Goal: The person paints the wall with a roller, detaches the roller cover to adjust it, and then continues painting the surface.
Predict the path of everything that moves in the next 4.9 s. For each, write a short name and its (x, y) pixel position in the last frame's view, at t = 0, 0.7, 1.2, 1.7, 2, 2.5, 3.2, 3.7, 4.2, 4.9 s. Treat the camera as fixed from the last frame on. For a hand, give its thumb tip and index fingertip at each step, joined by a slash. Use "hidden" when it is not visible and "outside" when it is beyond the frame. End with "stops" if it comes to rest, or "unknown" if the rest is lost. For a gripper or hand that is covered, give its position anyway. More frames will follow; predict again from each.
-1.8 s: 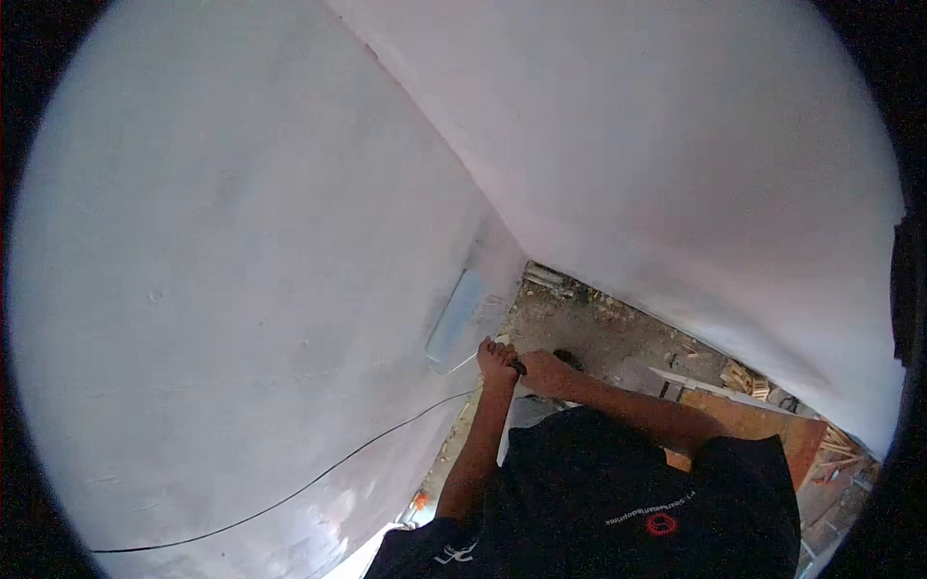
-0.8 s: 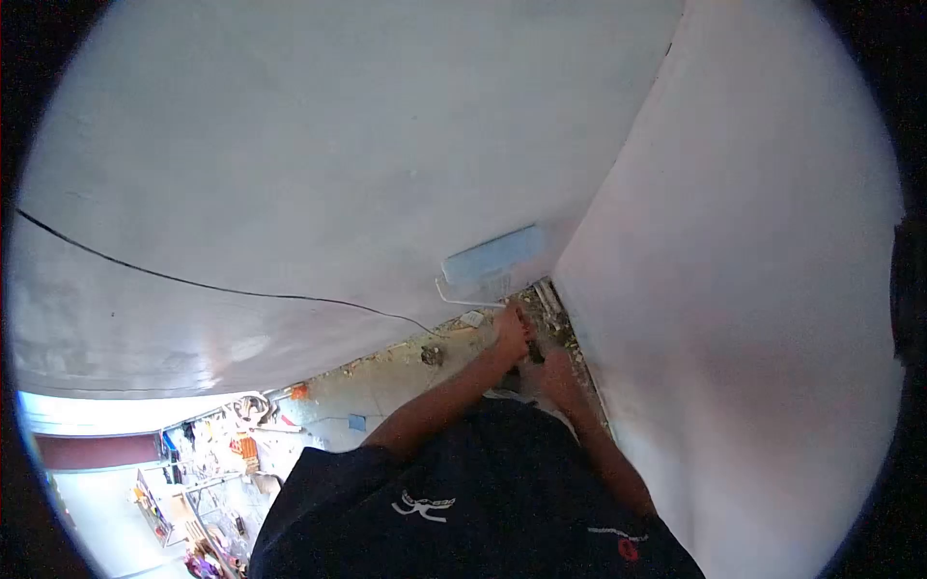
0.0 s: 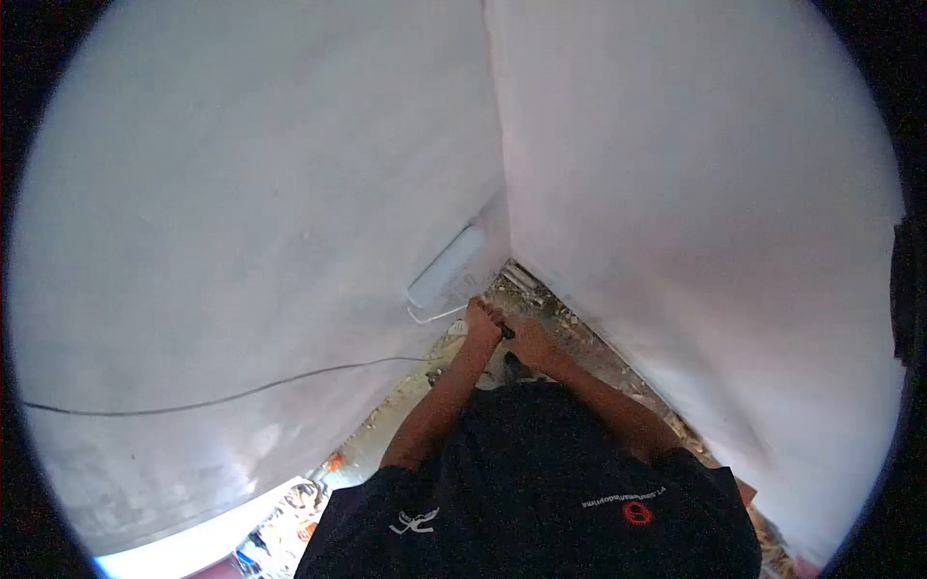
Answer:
paint roller with light blue cover: (446, 268) (454, 258) (445, 250) (459, 220) (480, 221) (481, 204) (474, 248) (395, 328) (299, 378) (354, 359)
left hand: (479, 296)/(479, 311) (480, 289)/(480, 300) (477, 285)/(476, 304) (510, 259)/(513, 272) (514, 251)/(516, 262) (520, 233)/(527, 247) (507, 271)/(509, 281) (437, 347)/(437, 363) (353, 411)/(357, 428) (392, 382)/(393, 400)
right hand: (511, 344)/(511, 328) (506, 339)/(511, 330) (513, 345)/(515, 332) (552, 317)/(552, 301) (548, 294)/(550, 281) (559, 279)/(558, 264) (538, 306)/(536, 294) (472, 397)/(462, 381) (386, 483)/(382, 459) (412, 445)/(412, 421)

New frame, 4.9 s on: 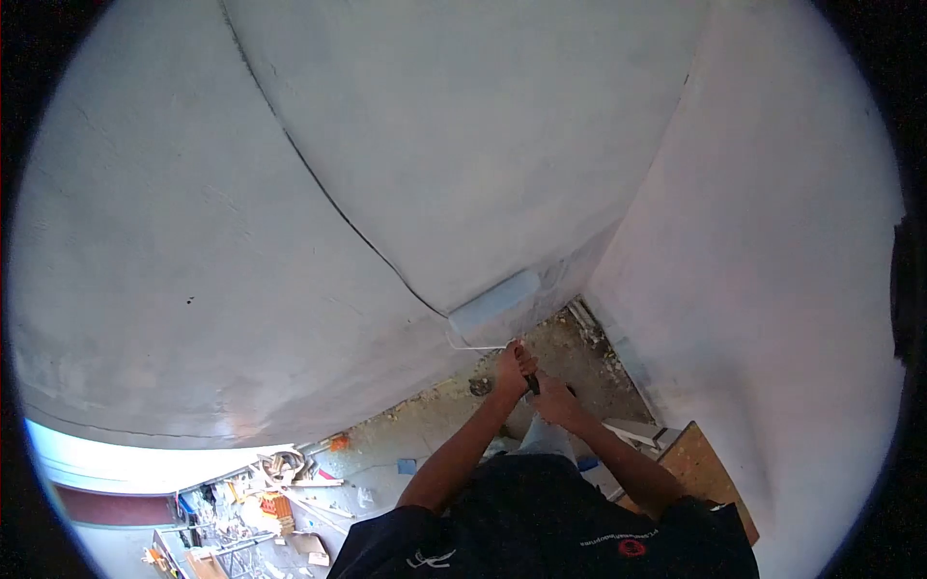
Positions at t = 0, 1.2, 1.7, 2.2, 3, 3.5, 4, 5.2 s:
paint roller with light blue cover: (494, 304) (512, 302) (503, 298) (496, 290) (495, 277) (514, 289) (524, 298) (506, 277)
thin black cable: (332, 203) (332, 203) (332, 203) (323, 226) (372, 183) (321, 245) (346, 219) (363, 253)
left hand: (517, 338)/(513, 356) (523, 334)/(518, 349) (428, 308)/(405, 312) (416, 319)/(412, 326) (511, 363)/(533, 363) (537, 357)/(551, 364) (538, 352)/(549, 360) (556, 355)/(556, 360)
right hand: (532, 398)/(535, 376) (536, 389)/(540, 370) (536, 398)/(539, 392) (537, 407)/(539, 400) (537, 393)/(539, 379) (543, 375)/(537, 369) (539, 375)/(539, 373) (548, 383)/(544, 375)

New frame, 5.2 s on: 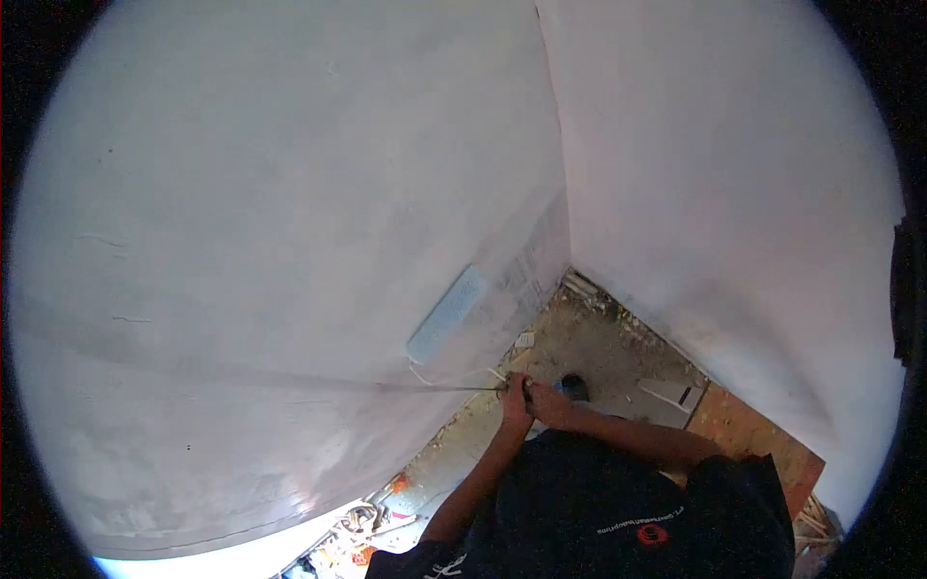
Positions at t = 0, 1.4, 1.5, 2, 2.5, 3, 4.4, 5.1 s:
paint roller with light blue cover: (446, 316) (457, 309) (448, 308) (445, 304) (440, 297) (461, 301) (451, 294) (456, 294)
thin black cable: (275, 381) (276, 339) (271, 354) (243, 405) (253, 275) (494, 416) (329, 213) (258, 504)
left hand: (522, 374)/(524, 380) (524, 377)/(523, 385) (523, 374)/(522, 383) (525, 370)/(527, 378) (526, 366)/(526, 376) (542, 368)/(541, 372) (532, 377)/(536, 379) (536, 371)/(533, 375)
right hand: (524, 403)/(521, 394) (524, 408)/(526, 392) (524, 409)/(525, 391) (531, 406)/(533, 388) (532, 402)/(531, 385) (537, 393)/(536, 381) (532, 407)/(535, 393) (539, 414)/(540, 399)

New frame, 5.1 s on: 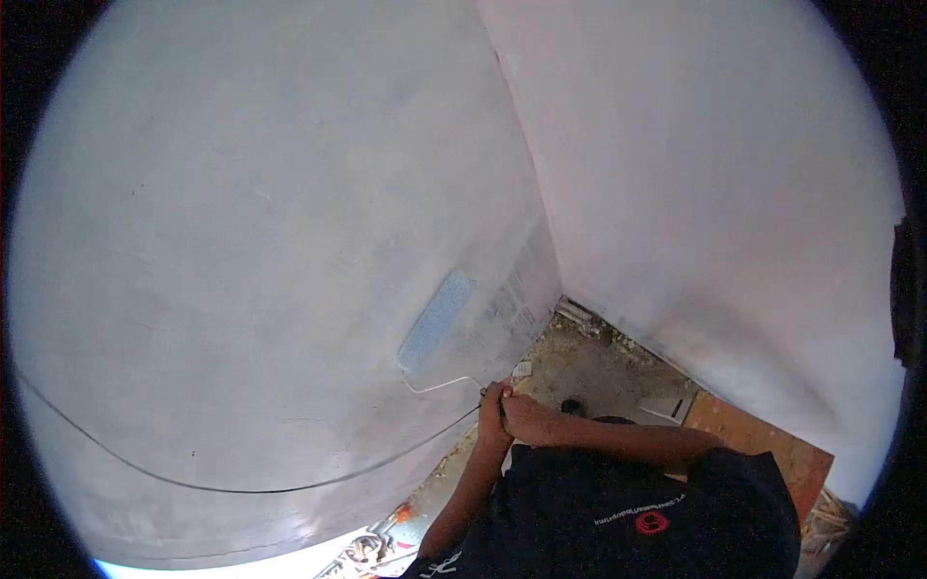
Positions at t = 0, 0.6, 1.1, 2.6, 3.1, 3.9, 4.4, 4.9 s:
paint roller with light blue cover: (435, 321) (478, 325) (471, 337) (421, 401) (351, 453) (356, 436) (368, 433) (383, 413)
thin black cable: (253, 491) (277, 517) (255, 321) (304, 346) (285, 431) (407, 318) (504, 341) (446, 267)
left hand: (512, 389)/(511, 393) (521, 378)/(524, 387) (508, 376)/(511, 378) (444, 434)/(468, 427) (383, 504)/(405, 504) (406, 492)/(434, 485) (431, 481)/(443, 487) (450, 467)/(461, 473)
right hand: (513, 427)/(515, 414) (531, 412)/(539, 407) (515, 412)/(520, 406) (463, 447)/(470, 445) (415, 509)/(426, 505) (428, 508)/(435, 503) (425, 507)/(430, 495) (449, 486)/(454, 482)

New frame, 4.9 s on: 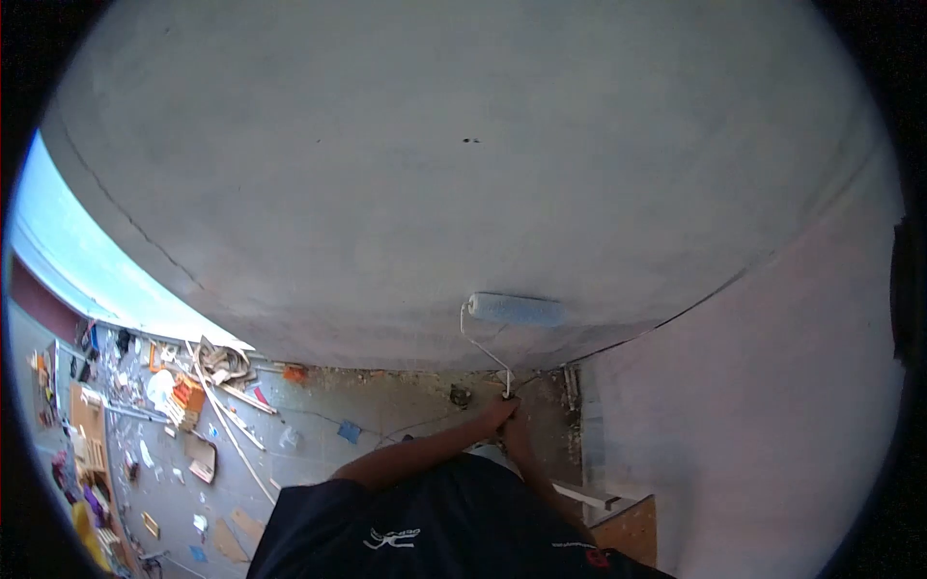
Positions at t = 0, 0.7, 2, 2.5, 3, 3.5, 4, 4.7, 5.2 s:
paint roller with light blue cover: (514, 310) (523, 307) (541, 313) (554, 294) (552, 314) (557, 297) (550, 298) (554, 281) (551, 270)
thin black cable: (702, 301) (551, 352) (535, 165) (612, 234) (549, 200) (705, 279) (721, 297) (774, 381) (776, 312)
left hand: (518, 399)/(512, 411) (526, 397)/(520, 404) (542, 398)/(542, 405) (556, 373)/(557, 383) (541, 384)/(542, 389) (557, 377)/(557, 388) (537, 369)/(541, 380) (543, 360)/(547, 371) (543, 348)/(548, 360)
right hand: (501, 413)/(503, 413) (506, 409)/(511, 405) (524, 417)/(523, 411) (531, 405)/(532, 392) (542, 399)/(538, 387) (545, 389)/(538, 380) (534, 386)/(533, 371) (526, 389)/(532, 371) (541, 365)/(537, 356)

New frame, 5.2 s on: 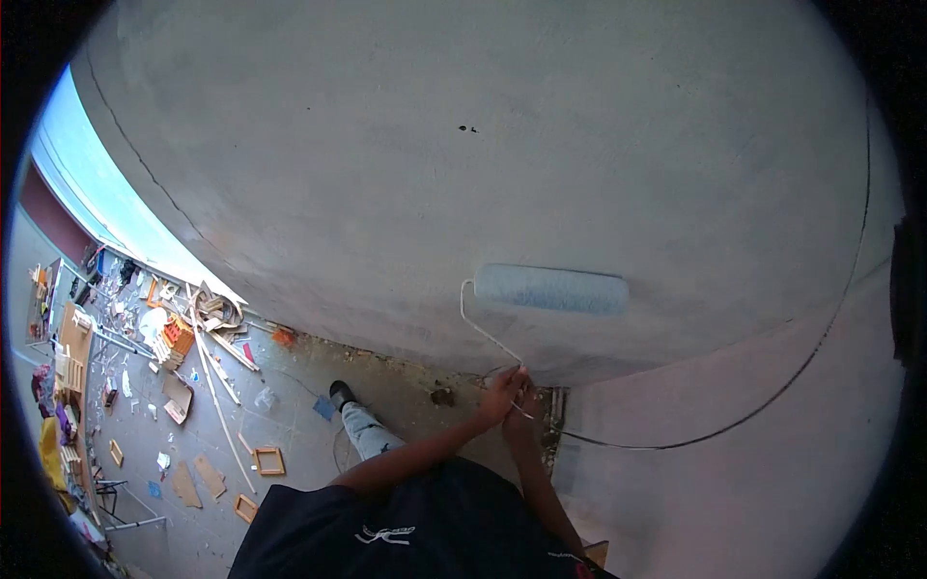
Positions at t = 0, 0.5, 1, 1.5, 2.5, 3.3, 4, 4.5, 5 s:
paint roller with light blue cover: (550, 289) (537, 302) (537, 323) (530, 333) (528, 341) (536, 338) (542, 329) (532, 338) (543, 331)
thin black cable: (782, 391) (766, 321) (563, 240) (336, 130) (500, 144) (495, 140) (346, 369) (466, 385) (505, 155)
left hand: (522, 372)/(526, 385) (505, 383)/(507, 397) (502, 393)/(502, 410) (497, 394)/(497, 410) (501, 398)/(501, 414) (513, 397)/(512, 411) (511, 390)/(511, 409) (501, 390)/(503, 404) (511, 393)/(513, 412)
right hand: (517, 388)/(516, 378) (498, 405)/(497, 396) (506, 415)/(502, 399) (501, 416)/(492, 408) (499, 422)/(497, 410) (507, 417)/(502, 408) (516, 416)/(516, 398) stops

